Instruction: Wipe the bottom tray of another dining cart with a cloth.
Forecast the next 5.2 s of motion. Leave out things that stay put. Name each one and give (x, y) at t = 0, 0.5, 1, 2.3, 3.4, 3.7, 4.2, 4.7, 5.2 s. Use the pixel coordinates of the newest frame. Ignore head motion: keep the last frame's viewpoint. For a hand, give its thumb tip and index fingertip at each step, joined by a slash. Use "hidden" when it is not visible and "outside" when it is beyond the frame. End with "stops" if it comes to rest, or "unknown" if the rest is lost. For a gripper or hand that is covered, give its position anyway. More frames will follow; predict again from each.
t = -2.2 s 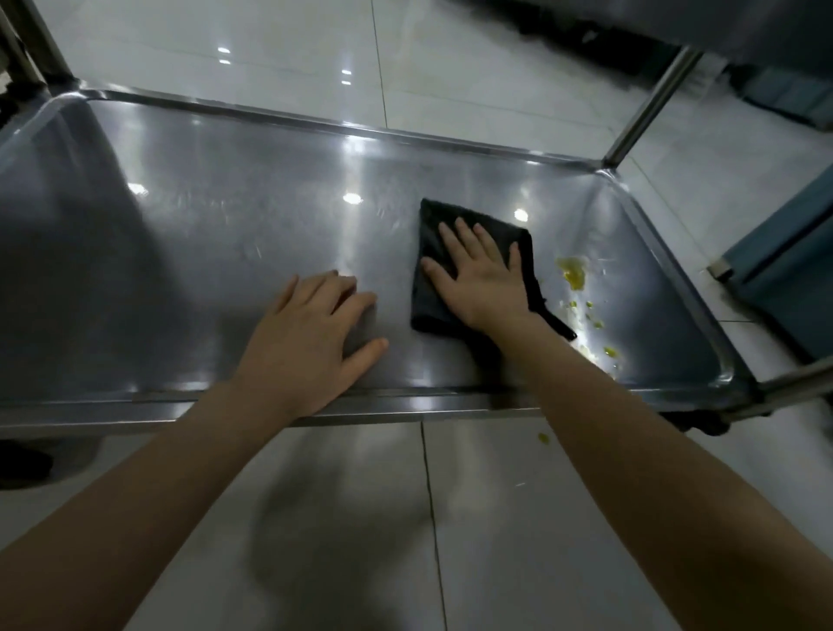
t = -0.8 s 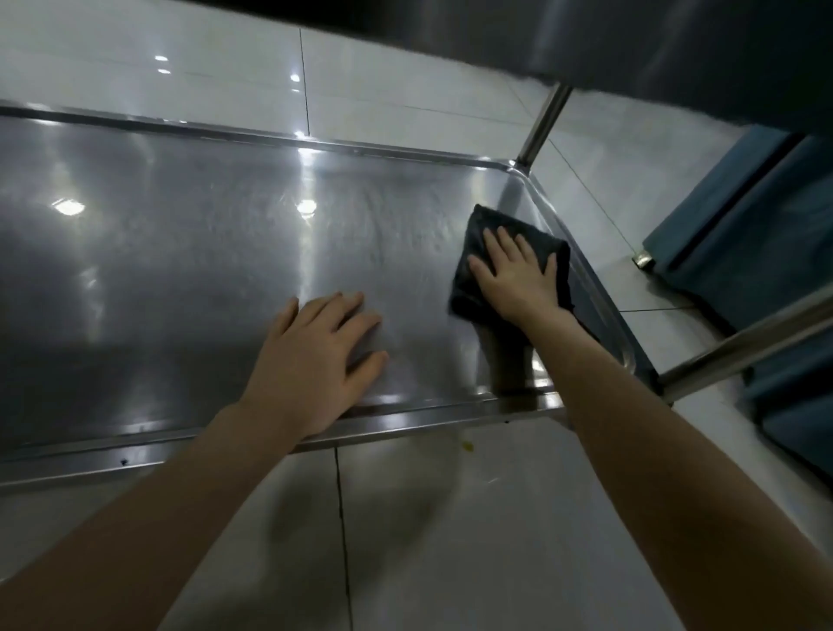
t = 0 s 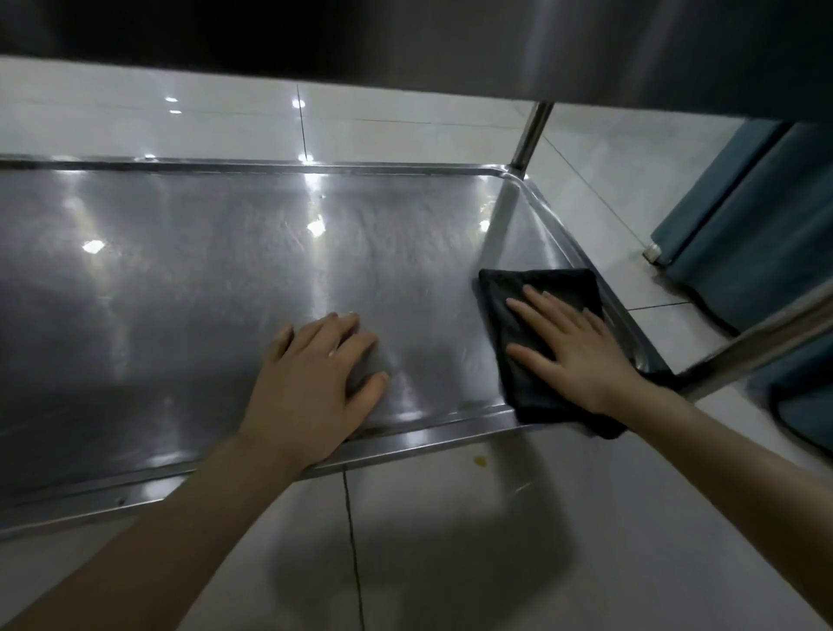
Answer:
dark folded cloth: (553, 346) (453, 348) (400, 299) (164, 405) outside outside outside outside (127, 374)
left hand: (380, 378)/(373, 343) (355, 364)/(350, 352) (205, 413)/(215, 377) outside outside outside outside outside outside
right hand: (517, 346)/(512, 296) (409, 360)/(402, 305) (352, 294)/(363, 250) (88, 433)/(106, 351) outside outside outside outside (32, 369)/(104, 299)

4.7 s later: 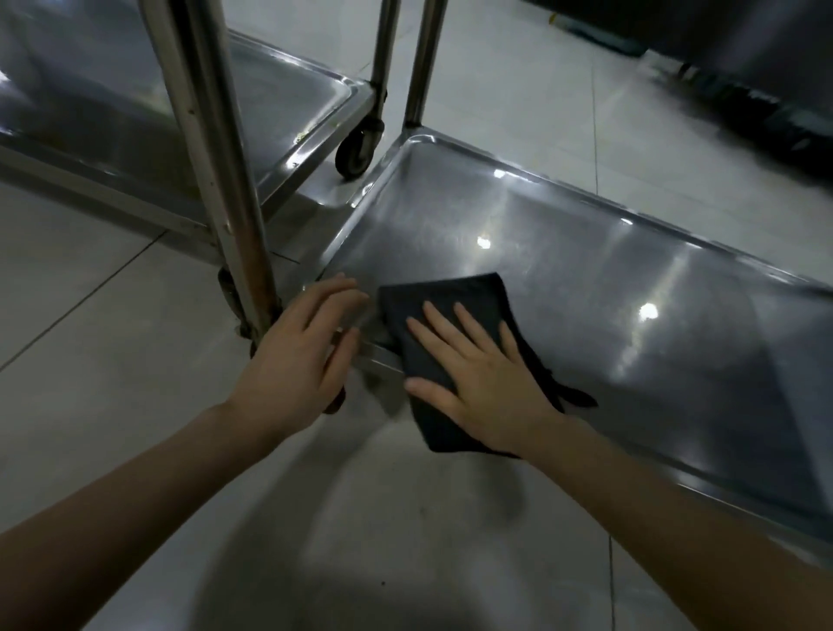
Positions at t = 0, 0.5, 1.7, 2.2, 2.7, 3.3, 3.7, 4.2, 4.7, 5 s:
dark folded cloth: (466, 364) (568, 350) (712, 399) (699, 371) outside outside outside (773, 490) (580, 407) (678, 448)
left hand: (356, 326)/(363, 297) (399, 315)/(402, 287) (623, 374)/(622, 341) (693, 429)/(653, 377) (684, 429)/(645, 385) (727, 483)/(687, 443) (631, 464)/(626, 434) (584, 447)/(579, 422) (479, 402)/(481, 384) (371, 355)/(372, 340)
right hand: (411, 377)/(412, 317) (529, 320)/(556, 287) (678, 382)/(677, 338) (668, 357)/(667, 320) outside (809, 548)/(802, 487) outside (737, 526)/(725, 462) (536, 439)/(530, 375) (634, 479)/(627, 427)

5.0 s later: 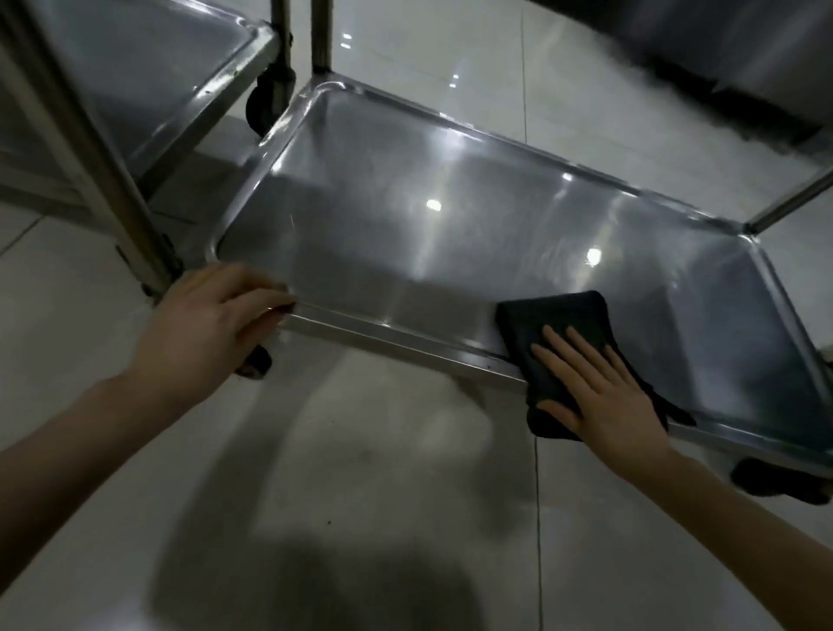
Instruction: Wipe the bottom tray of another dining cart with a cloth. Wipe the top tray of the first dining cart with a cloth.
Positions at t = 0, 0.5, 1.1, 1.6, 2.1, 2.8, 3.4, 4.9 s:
dark folded cloth: (573, 364) (369, 306) (278, 278) (557, 365) hidden hidden hidden hidden
left hand: (282, 309)/(283, 295) (230, 299)/(241, 286) (174, 316)/(185, 283) (255, 367)/(266, 333) unknown
right hand: (536, 395)/(535, 353) (337, 344)/(321, 285) (232, 310)/(213, 251) (560, 433)/(530, 372) unknown

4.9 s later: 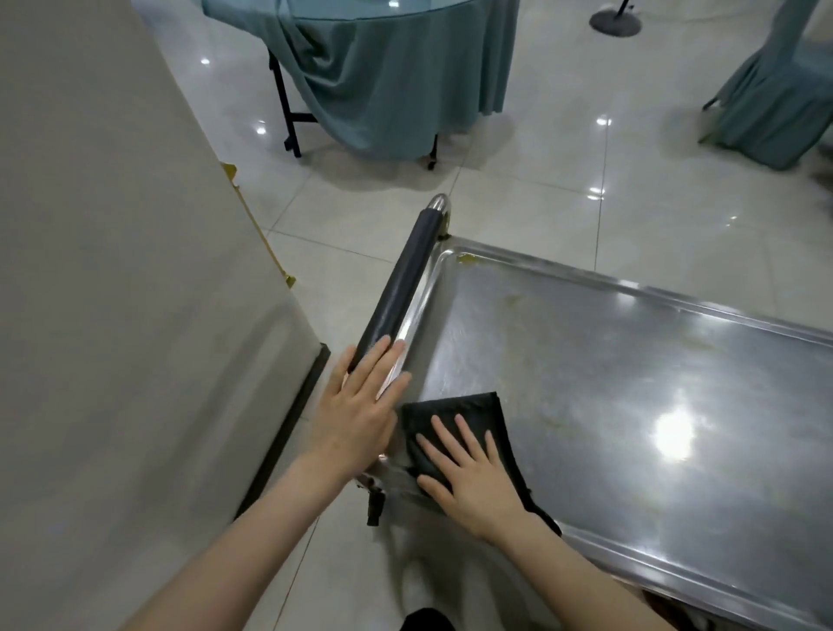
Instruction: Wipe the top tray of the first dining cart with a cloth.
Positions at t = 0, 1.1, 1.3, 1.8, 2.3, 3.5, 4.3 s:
dark folded cloth: (462, 453) (451, 397) (474, 410) (487, 399) (495, 423) (558, 376) (586, 448)
left hand: (389, 404)/(405, 374) (411, 349)/(408, 301) (458, 345)/(455, 315) (427, 364)/(426, 342) (429, 365)/(428, 344) (480, 379)/(483, 350) (483, 377)/(486, 348)
right hand: (419, 472)/(420, 429) (412, 399)/(423, 358) (434, 418)/(434, 379) (457, 407)/(463, 362) (456, 413)/(475, 374) (521, 359)/(543, 332) (548, 437)/(570, 400)

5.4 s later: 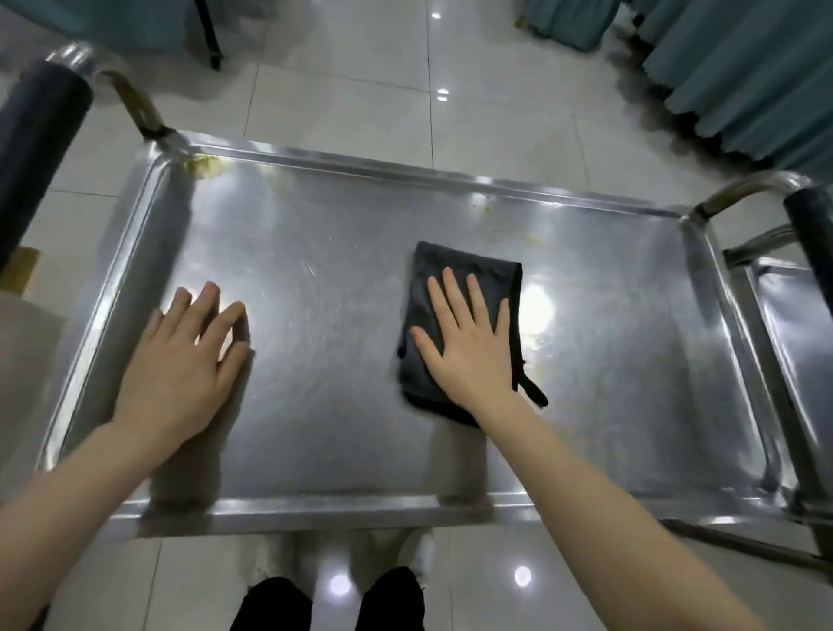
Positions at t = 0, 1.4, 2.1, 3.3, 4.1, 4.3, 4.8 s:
dark folded cloth: (463, 332) (590, 444) (642, 462) (725, 415) (728, 432) (722, 362) (753, 473)
left hand: (244, 345)/(229, 312) (431, 349)/(413, 317) (551, 373)/(522, 342) (573, 379)/(560, 343) (579, 378)/(566, 344) (573, 376)/(563, 339) (579, 399)/(566, 357)
right hand: (418, 325)/(438, 279) (540, 427)/(555, 372) (597, 450)/(608, 396) (688, 394)/(702, 355) (686, 419)/(696, 372) (692, 335)/(714, 307) (714, 464)/(725, 415)

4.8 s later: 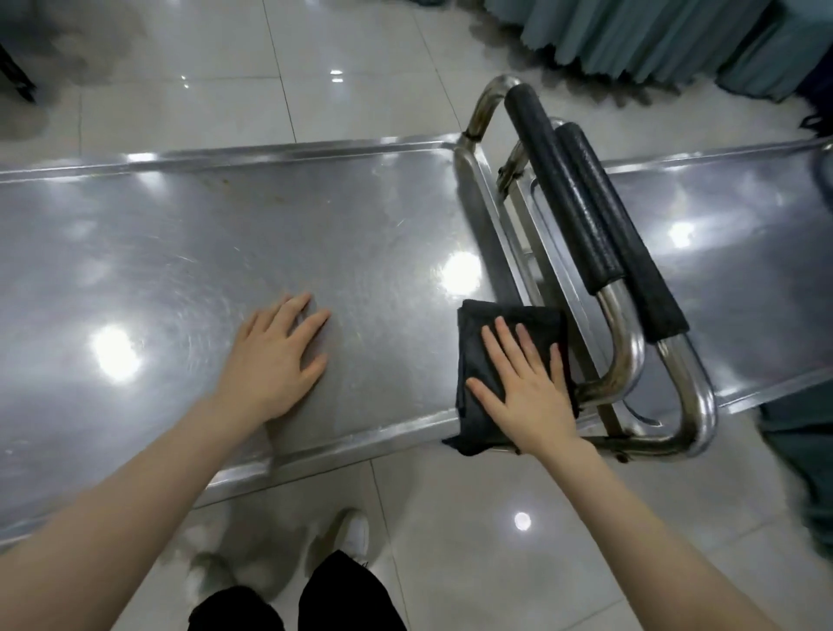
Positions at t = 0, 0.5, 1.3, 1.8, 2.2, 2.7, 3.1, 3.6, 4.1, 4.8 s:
dark folded cloth: (514, 377) (411, 383) (457, 382) (246, 436) (149, 451) (135, 461) outside outside outside (70, 371)
left hand: (323, 352)/(321, 313) (238, 455)/(232, 405) (125, 504)/(128, 441) (11, 549)/(17, 471) outside outside outside outside outside outside
right hand: (475, 379)/(490, 329) (369, 390)/(379, 333) (417, 370)/(444, 324) (195, 445)/(221, 379) (79, 450)/(139, 385) (73, 461)/(136, 395) outside outside outside (25, 356)/(52, 302)

